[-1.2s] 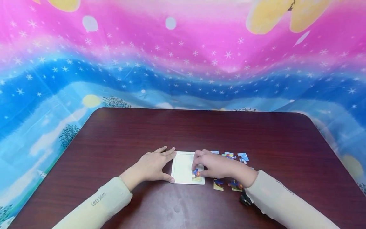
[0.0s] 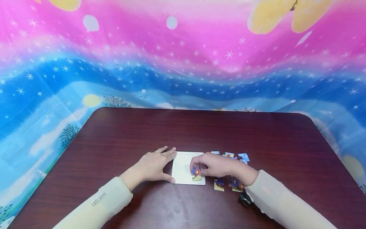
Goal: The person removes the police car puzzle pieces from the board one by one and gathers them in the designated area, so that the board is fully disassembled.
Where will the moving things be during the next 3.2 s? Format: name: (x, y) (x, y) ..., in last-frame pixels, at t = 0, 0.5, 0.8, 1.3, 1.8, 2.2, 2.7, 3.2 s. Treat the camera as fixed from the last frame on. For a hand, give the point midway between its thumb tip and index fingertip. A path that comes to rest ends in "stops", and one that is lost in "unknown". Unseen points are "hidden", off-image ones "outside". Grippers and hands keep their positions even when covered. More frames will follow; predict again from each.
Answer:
blue and yellow corner puzzle piece with red light: (197, 174) (200, 173) (205, 174) (215, 178) (231, 178) (244, 179) (257, 184) (259, 188)
right hand: (197, 174) (200, 173) (204, 175) (216, 177) (232, 177) (246, 178) (259, 182) (260, 186)

